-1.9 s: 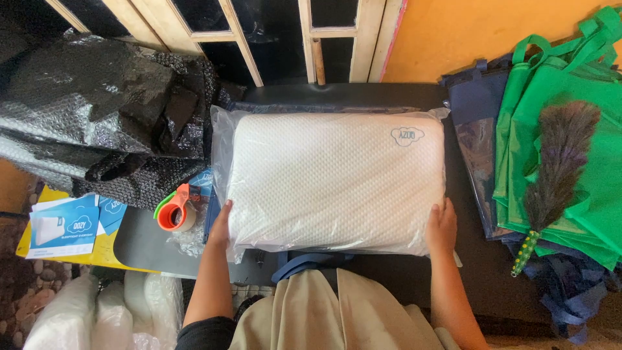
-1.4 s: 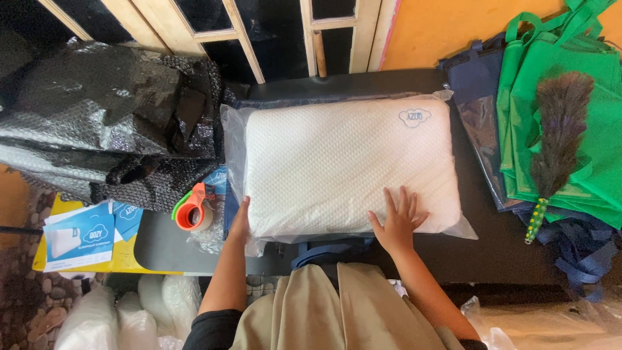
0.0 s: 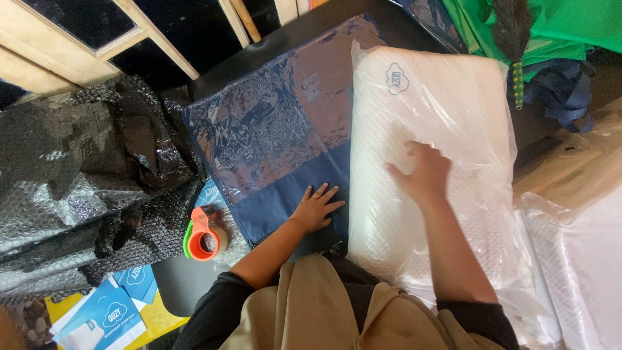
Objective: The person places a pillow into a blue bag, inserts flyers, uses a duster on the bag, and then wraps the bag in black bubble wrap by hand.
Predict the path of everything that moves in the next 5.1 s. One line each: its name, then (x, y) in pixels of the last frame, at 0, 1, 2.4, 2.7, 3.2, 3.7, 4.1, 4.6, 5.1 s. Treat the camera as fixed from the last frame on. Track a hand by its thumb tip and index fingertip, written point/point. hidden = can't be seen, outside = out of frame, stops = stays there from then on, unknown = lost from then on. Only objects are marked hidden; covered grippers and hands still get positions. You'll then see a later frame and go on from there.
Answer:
white pillow in clear plastic wrap: (431, 170) (464, 187) (416, 152) (413, 150) (414, 154) (401, 153) (378, 145) (376, 116) (378, 127)
navy zip bag with clear window: (277, 136) (310, 113) (303, 107) (300, 109) (303, 113) (300, 110) (292, 99) (304, 84) (314, 87)
left hand: (329, 219)/(343, 202) (307, 107)/(326, 112) (328, 167)/(326, 150) (339, 208)/(325, 196) (328, 201)/(329, 204) (319, 208)/(316, 190) (294, 188)/(290, 192) (306, 189)/(300, 189) (304, 194)/(297, 190)
right hand: (390, 168)/(405, 145) (480, 251)/(467, 250) (358, 119)/(354, 116) (339, 166)/(347, 138) (361, 254)/(345, 223) (357, 229)/(337, 212) (323, 181)/(310, 161) (308, 143)/(305, 126) (343, 209)/(335, 181)

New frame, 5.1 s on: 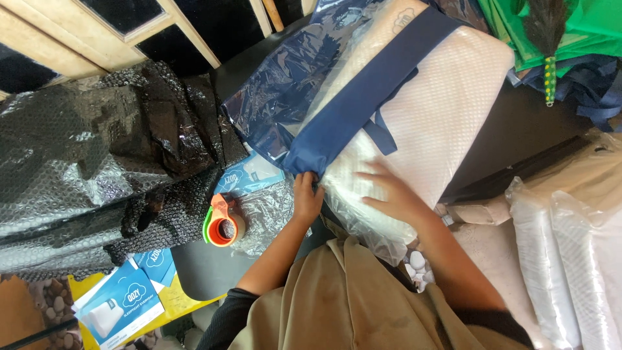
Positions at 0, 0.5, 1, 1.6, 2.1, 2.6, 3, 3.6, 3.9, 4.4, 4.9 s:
white pillow in clear plastic wrap: (403, 119) (396, 114) (381, 100) (395, 101) (395, 91) (396, 84) (396, 73) (382, 95) (381, 106) (386, 132) (398, 139)
navy zip bag with clear window: (335, 78) (347, 70) (345, 55) (356, 54) (357, 51) (365, 36) (369, 34) (361, 57) (362, 66) (370, 89) (388, 119)
left hand: (321, 186)/(315, 181) (297, 168)/(299, 170) (270, 148)/(268, 140) (303, 144)/(299, 149) (304, 162)/(301, 167) (335, 123)/(337, 117) (356, 103)/(357, 92) (296, 156)/(287, 155) (288, 175)/(287, 172) (291, 190)/(291, 186) (312, 235)/(310, 226)
right hand: (363, 201)/(356, 173) (366, 208)/(368, 209) (317, 233)/(319, 230) (307, 166)/(305, 156) (322, 181)/(303, 160) (426, 64)/(423, 34) (447, 71)/(439, 19) (476, 42)/(472, 40) (482, 67)/(476, 62) (490, 101)/(486, 104) (520, 125)/(513, 129)

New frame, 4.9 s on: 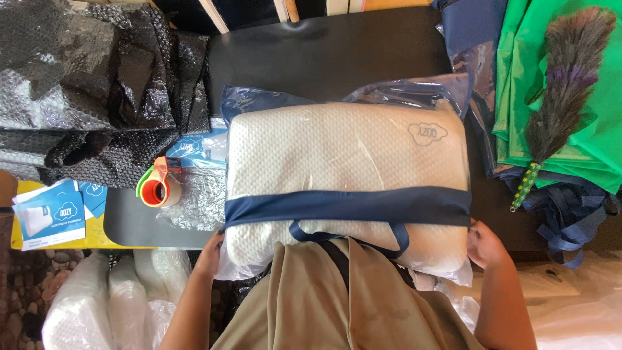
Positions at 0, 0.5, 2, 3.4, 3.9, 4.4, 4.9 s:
white pillow in clear plastic wrap: (347, 183) (350, 178) (345, 121) stops
navy zip bag with clear window: (347, 160) (348, 172) (345, 123) (348, 128) stops
left hand: (227, 236)/(235, 226) (240, 252)/(236, 235) (251, 187)/(245, 188) (270, 216)/(264, 212) (274, 208)/(258, 210) (270, 219)/(262, 221) (275, 211)/(263, 212)
right hand: (467, 222)/(459, 223) (441, 269)/(450, 242) (446, 169)/(446, 177) (440, 185)/(454, 171) (443, 184)/(457, 174) (454, 190)/(467, 185) (435, 185)/(446, 179)

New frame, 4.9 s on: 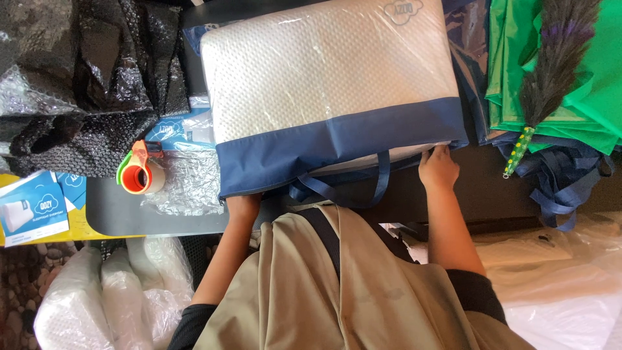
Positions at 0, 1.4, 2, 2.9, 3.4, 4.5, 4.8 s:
left hand: (263, 190)/(251, 191) (273, 177)/(270, 174) (206, 198)/(193, 202) (194, 198)/(191, 199) (183, 200)/(184, 192) (187, 147)/(168, 143) (182, 149)/(170, 144)
right hand: (427, 153)/(437, 146) (380, 232)/(394, 240) (375, 193)/(376, 197) (355, 113)/(359, 97) (367, 107)/(368, 93) stops

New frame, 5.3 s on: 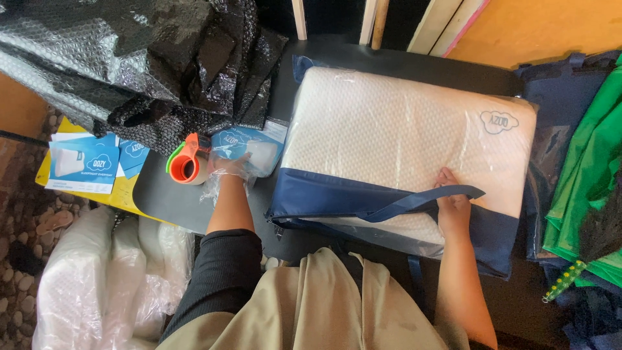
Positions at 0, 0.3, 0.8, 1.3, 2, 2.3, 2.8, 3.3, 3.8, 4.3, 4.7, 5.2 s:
navy zip bag with clear window: (400, 165) (402, 169) (402, 174) (403, 174) (416, 187) (430, 200) (439, 222) (434, 205) (415, 176) (411, 167) stops
blue pillow flyer: (247, 151) (244, 155) (233, 191) (204, 234) (404, 234) (380, 266) (407, 178) (435, 176) (413, 141) stops
left hand: (257, 148)/(245, 128) (236, 158)/(225, 158) (230, 210)/(223, 207) (236, 253)/(226, 247) (375, 233)/(393, 226) (372, 240)/(378, 220) (376, 334)/(389, 304) (358, 278)/(357, 270) (296, 235)/(287, 212) (262, 214)/(261, 208) (265, 210)/(265, 202) (287, 216)/(275, 186)
right hand: (436, 185)/(437, 177) (434, 187)/(436, 179) (431, 198)/(447, 176) (405, 266)/(400, 249) (425, 267)/(422, 254) (399, 292)/(403, 293) (424, 226)/(426, 224) (423, 220)/(428, 211) (401, 183)/(400, 164) (422, 253)/(432, 254) (436, 249)/(462, 246) (341, 241)/(345, 224)

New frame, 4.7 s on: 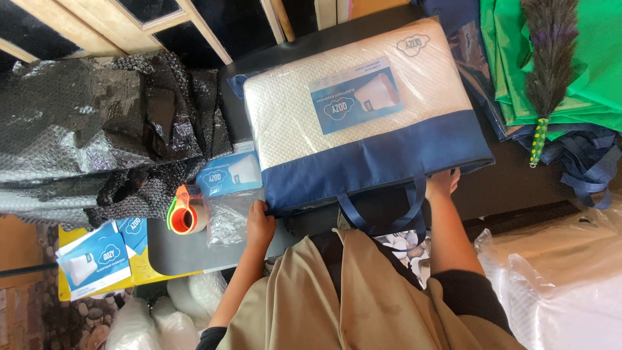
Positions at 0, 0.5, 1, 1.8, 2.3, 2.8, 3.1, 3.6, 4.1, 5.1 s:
left hand: (268, 217)/(264, 210) (288, 212)/(265, 192) (273, 205)/(272, 206) (280, 214)/(274, 211) (263, 206)/(252, 210) (258, 207)/(249, 211) (269, 204)/(258, 198) (323, 188)/(306, 167) (319, 191)/(303, 173) (313, 193)/(300, 176)
right hand: (423, 174)/(443, 160) (344, 209)/(340, 194) (315, 229)/(311, 221) (285, 222)/(288, 222) (319, 213)/(318, 214) (383, 195)/(382, 194) (372, 194)/(374, 192) (372, 197)/(375, 185) (371, 192)/(374, 189) (502, 163)/(505, 164)

